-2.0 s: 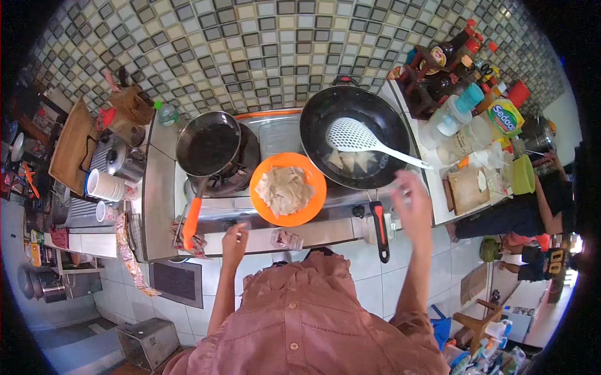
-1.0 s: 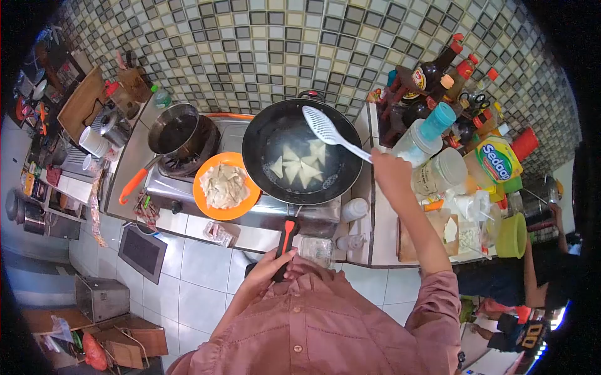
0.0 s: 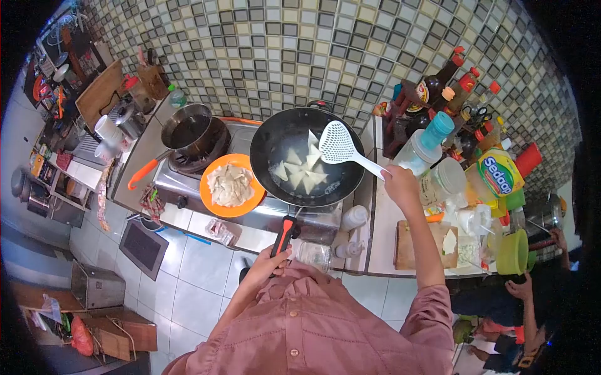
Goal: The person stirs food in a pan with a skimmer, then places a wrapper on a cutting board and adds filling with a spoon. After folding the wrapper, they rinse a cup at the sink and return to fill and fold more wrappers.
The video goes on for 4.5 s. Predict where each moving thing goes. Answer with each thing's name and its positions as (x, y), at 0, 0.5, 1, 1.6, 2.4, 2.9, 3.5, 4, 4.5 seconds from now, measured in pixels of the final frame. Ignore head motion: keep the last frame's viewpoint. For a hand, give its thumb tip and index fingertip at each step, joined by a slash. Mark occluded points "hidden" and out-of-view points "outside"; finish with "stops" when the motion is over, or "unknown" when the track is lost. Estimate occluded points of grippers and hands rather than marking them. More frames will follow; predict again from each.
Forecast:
white plastic skimmer: (349, 153) (339, 158) (351, 148) (344, 147) (332, 173) (314, 184) (340, 176) (347, 179) (347, 176)
left hand: (290, 252)/(291, 250) (290, 253)/(291, 250) (290, 252)/(289, 250) (265, 259)/(273, 257) (285, 342)/(291, 337) (277, 349)/(283, 345) (277, 334)/(283, 335) (257, 278)/(270, 276) (279, 271)/(282, 272)
right hand: (383, 172)/(384, 176) (374, 174)/(377, 177) (381, 167)/(385, 171) (378, 168)/(383, 171) (359, 215)/(369, 206) (338, 231)/(354, 220) (365, 212)/(372, 201) (374, 212)/(379, 207) (382, 210)/(388, 203)

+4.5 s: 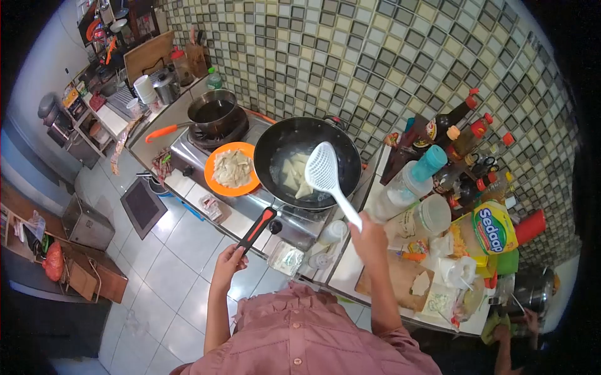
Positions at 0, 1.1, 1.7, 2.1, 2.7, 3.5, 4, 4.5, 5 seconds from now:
white plastic skimmer: (332, 186) (314, 174) (315, 179) stops
metal spoon: hidden hidden (447, 315) (447, 315) (449, 311) (450, 300) (448, 300) (452, 299) (457, 293)
left hand: (241, 248)/(245, 252) (240, 230)/(236, 225) (272, 240)/(270, 239) (345, 266)/(349, 254) (429, 284)/(427, 274) (429, 278)/(426, 272) (417, 283)/(416, 277) (418, 284)/(416, 277) (431, 291)/(430, 281)
right hand: (352, 223)/(360, 219) (340, 206)/(340, 202) (343, 265)/(354, 256) (448, 327)/(442, 333) (466, 314)/(461, 314) (467, 304)/(465, 303) (462, 302)/(458, 301) (472, 305)/(466, 303) (482, 296)/(476, 294)

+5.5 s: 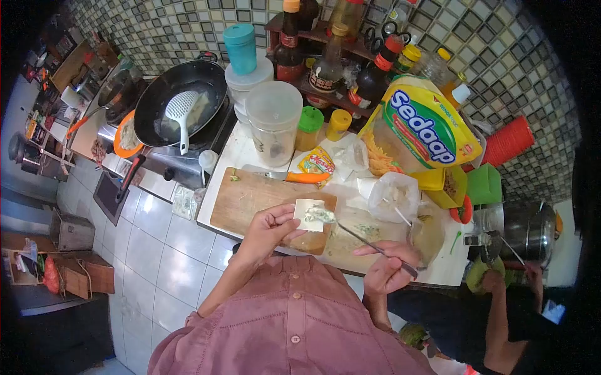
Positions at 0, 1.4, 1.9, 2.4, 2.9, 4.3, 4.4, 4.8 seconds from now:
metal spoon: (357, 237) (385, 247) stops
square dumpling wrapper: (309, 215) (303, 218) (303, 217) (288, 219) (281, 207) (243, 198) stops
left hand: (296, 221)/(299, 208) (289, 208)/(298, 206) (282, 217)/(293, 206) (285, 231)/(283, 205) (273, 207)/(275, 199) (240, 198)/(236, 189) (242, 196)/(237, 188) (256, 200)/(252, 192)
right hand: (396, 263)/(394, 250) (429, 243)/(433, 239) (317, 214)/(318, 212) (297, 210)/(299, 207) (284, 218)/(288, 202) (337, 212)/(339, 201) (327, 218)/(331, 207) (320, 214)/(325, 209)

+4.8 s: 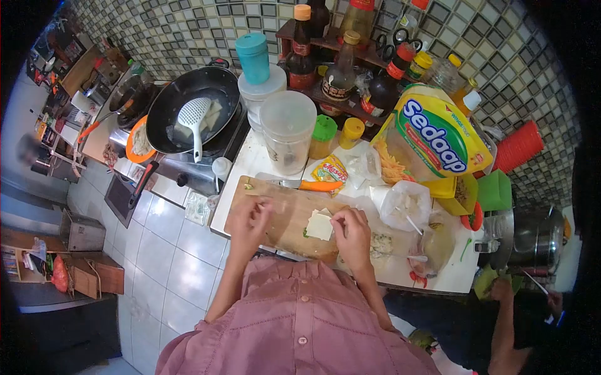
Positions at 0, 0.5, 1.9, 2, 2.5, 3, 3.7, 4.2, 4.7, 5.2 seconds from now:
metal spoon: (402, 256) (402, 256) (374, 264) (374, 264) (380, 257) (382, 253) (394, 248) (371, 253) (373, 252) (398, 244)
square dumpling wrapper: (320, 225) (300, 221) (300, 216) (300, 216) (302, 216) (303, 217) (324, 224) stops
left hand: (271, 210)/(266, 201) (298, 216)/(302, 214) (294, 220)/(301, 208) unknown
right hand: (334, 223)/(338, 218) (403, 241)/(407, 239) (403, 265)/(394, 267) (406, 266)/(396, 268) (408, 267)/(399, 267) (409, 266)/(401, 266) (432, 269)/(422, 261) (408, 275)/(406, 268) (406, 278)/(405, 270) (443, 268)/(434, 260)

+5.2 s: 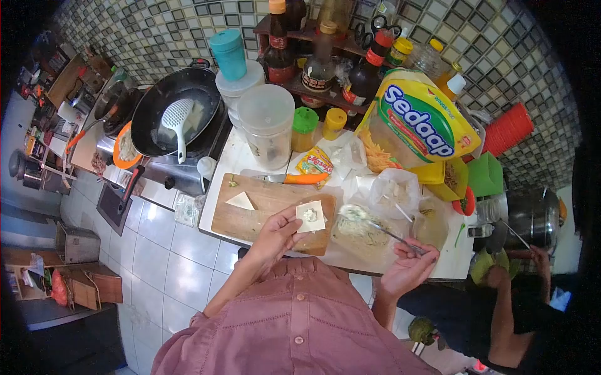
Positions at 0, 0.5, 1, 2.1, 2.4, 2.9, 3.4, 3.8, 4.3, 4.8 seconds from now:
metal spoon: (387, 232) (391, 259) (383, 264) stops
square dumpling wrapper: (310, 217) (301, 213) (289, 213) (294, 218) (295, 213) (293, 214) (289, 214) (239, 207) stops
left hand: (303, 222)/(310, 205) (284, 203)/(296, 203) (271, 202)/(285, 198) (292, 221)/(291, 204) (289, 214)/(291, 203) (299, 221)/(296, 206) (293, 217)/(294, 210) (237, 206)/(235, 203) (238, 208)/(231, 204) (257, 213)/(255, 211)
right hand: (436, 254)/(426, 247) (415, 260)/(418, 261) (306, 238)/(301, 225) (302, 217)/(311, 212) (302, 215)/(307, 210) (305, 211)/(308, 211) (302, 214)/(306, 212) (326, 211)/(328, 211) (318, 221)/(328, 212) (319, 221)/(327, 219)

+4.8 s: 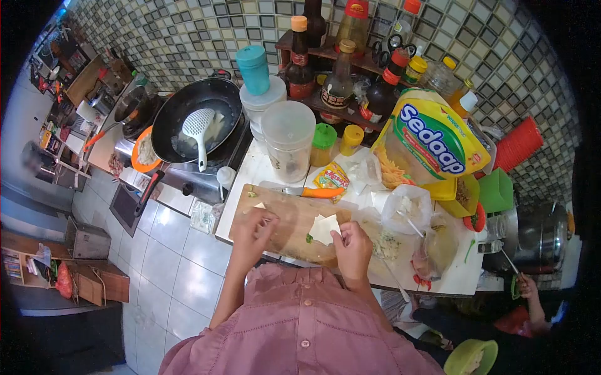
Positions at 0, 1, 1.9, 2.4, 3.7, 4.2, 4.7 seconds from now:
metal spoon: (393, 276) (399, 267) (409, 253) (410, 253) (387, 250) (395, 249) (389, 249)
square dumpling wrapper: (326, 228) (312, 223) (314, 222) (316, 221) (347, 235) stops
left hand: (276, 224)/(274, 221) (309, 223)/(309, 219) (307, 220)/(316, 220) (307, 220)/(316, 220) (339, 242)/(350, 236) stops
right hand: (334, 234)/(342, 232) (406, 280)/(414, 279) (431, 265)/(428, 261) (438, 267)/(432, 265) (438, 264)/(423, 261) (443, 267)/(427, 262) (434, 278)/(420, 267)

